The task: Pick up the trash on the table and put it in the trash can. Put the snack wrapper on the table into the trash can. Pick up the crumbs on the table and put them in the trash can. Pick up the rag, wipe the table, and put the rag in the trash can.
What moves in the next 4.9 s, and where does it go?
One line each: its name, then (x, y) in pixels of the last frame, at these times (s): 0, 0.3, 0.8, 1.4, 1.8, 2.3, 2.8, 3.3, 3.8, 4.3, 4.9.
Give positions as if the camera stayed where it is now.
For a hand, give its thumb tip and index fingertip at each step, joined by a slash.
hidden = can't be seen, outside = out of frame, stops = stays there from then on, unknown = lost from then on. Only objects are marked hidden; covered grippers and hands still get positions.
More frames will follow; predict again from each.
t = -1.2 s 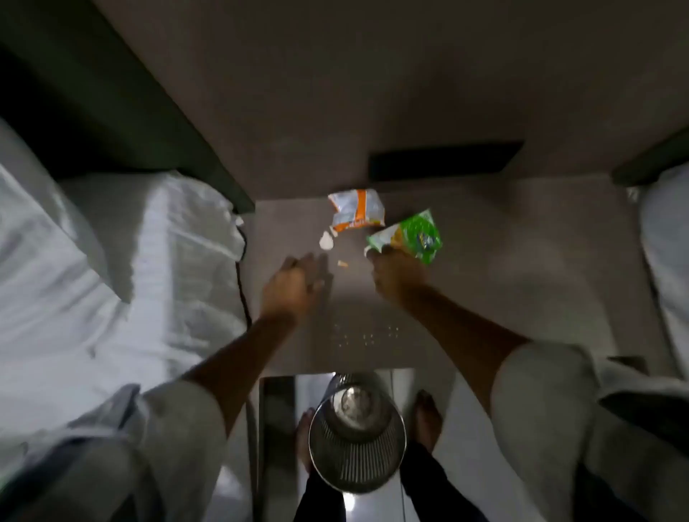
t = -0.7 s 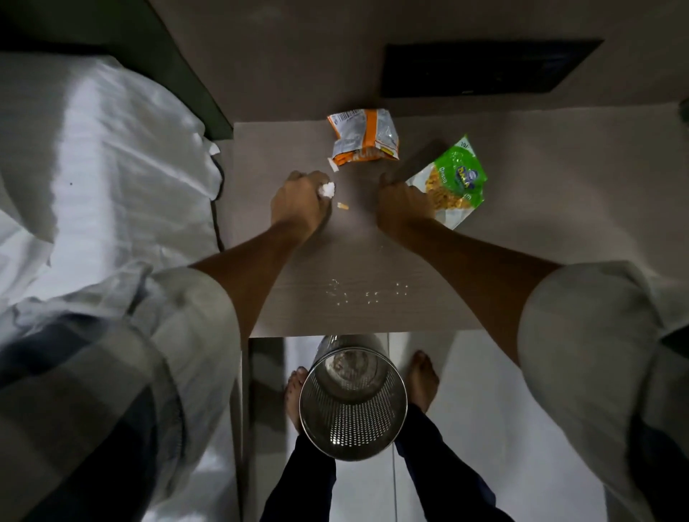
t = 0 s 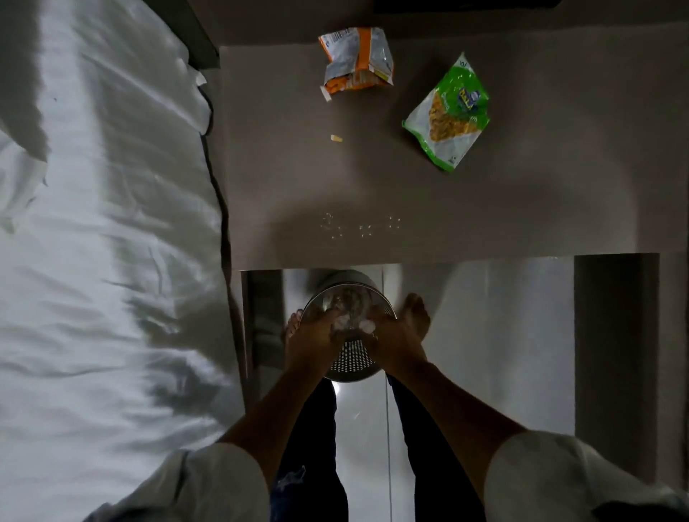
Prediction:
orange and silver snack wrapper: (356, 60) (356, 60) (358, 43) (367, 103) (328, 294) (338, 308) hidden hidden hidden (339, 294) (339, 294)
green snack wrapper: (450, 115) (450, 115) (450, 115) (455, 138) (375, 284) (364, 316) (347, 313) stops
small white scrap: (325, 94) (325, 94) (325, 94) (325, 94) (325, 94) (325, 94) (325, 94) (328, 103) (325, 293) hidden hidden
left hand: (346, 320)/(343, 315) (338, 279)/(337, 268) (350, 90)/(337, 34) (362, 133)/(346, 118) (328, 322)/(314, 312) (329, 320)/(322, 321) (308, 120)/(313, 119) (322, 100)/(317, 98) (337, 283)/(337, 286) (301, 315)/(307, 316) outside
right hand: (361, 331)/(365, 312) (388, 279)/(388, 272) (420, 162)/(445, 126) (434, 187)/(440, 166) (384, 328)/(389, 318) (378, 331)/(381, 330) (355, 144)/(350, 151) (343, 141)/(344, 133) (368, 292)/(363, 300) (343, 298)/(337, 306) outside

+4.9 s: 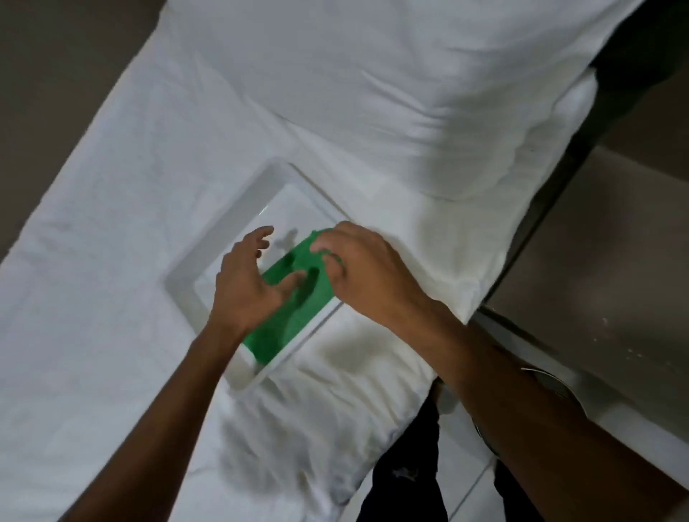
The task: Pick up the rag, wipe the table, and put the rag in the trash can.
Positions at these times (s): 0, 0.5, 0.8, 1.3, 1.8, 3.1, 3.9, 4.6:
green rag: (289, 298) (299, 274) (437, 242) outside outside (572, 416) (562, 411) (341, 270)
perforated metal trash can: (533, 404) (533, 404) (533, 404) (533, 404) (527, 415) (514, 397) stops
left hand: (307, 273)/(275, 231) (315, 265)/(307, 244) (440, 183)/(440, 189) (537, 397)/(513, 392) (497, 397)/(497, 375) (507, 396)/(495, 372) (575, 399)/(559, 395) (288, 295)/(292, 283)
right hand: (333, 257)/(312, 247) (372, 271)/(362, 265) (493, 222)/(458, 235) outside outside (574, 437)/(582, 411) (569, 474)/(582, 452) (389, 250)/(397, 236)

